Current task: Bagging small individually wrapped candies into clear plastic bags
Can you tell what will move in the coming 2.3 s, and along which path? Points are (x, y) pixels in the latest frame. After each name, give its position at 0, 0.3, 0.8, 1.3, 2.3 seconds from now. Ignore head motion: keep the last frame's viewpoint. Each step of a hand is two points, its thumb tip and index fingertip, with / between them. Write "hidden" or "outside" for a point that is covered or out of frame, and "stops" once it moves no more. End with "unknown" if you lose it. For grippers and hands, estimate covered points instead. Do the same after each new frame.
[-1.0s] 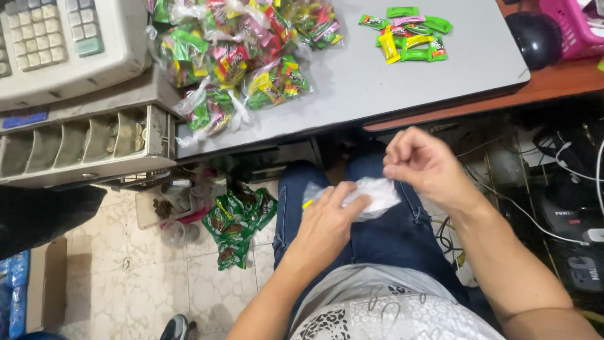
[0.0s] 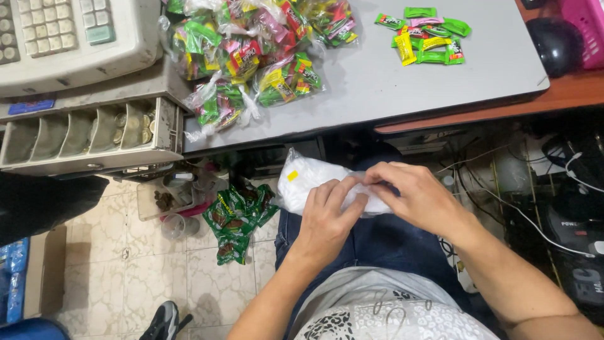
pack of clear plastic bags with yellow sticker: (332, 187) (337, 190) (342, 193) (344, 194) (351, 200)
left hand: (359, 197)/(363, 199) (354, 198)/(361, 198) (354, 201)/(365, 197) (359, 202)/(370, 194) (334, 209)/(352, 200)
right hand: (371, 189)/(364, 182) (368, 190)/(379, 185) (370, 187)/(376, 180) (374, 182)/(386, 195) (512, 129)/(507, 134)

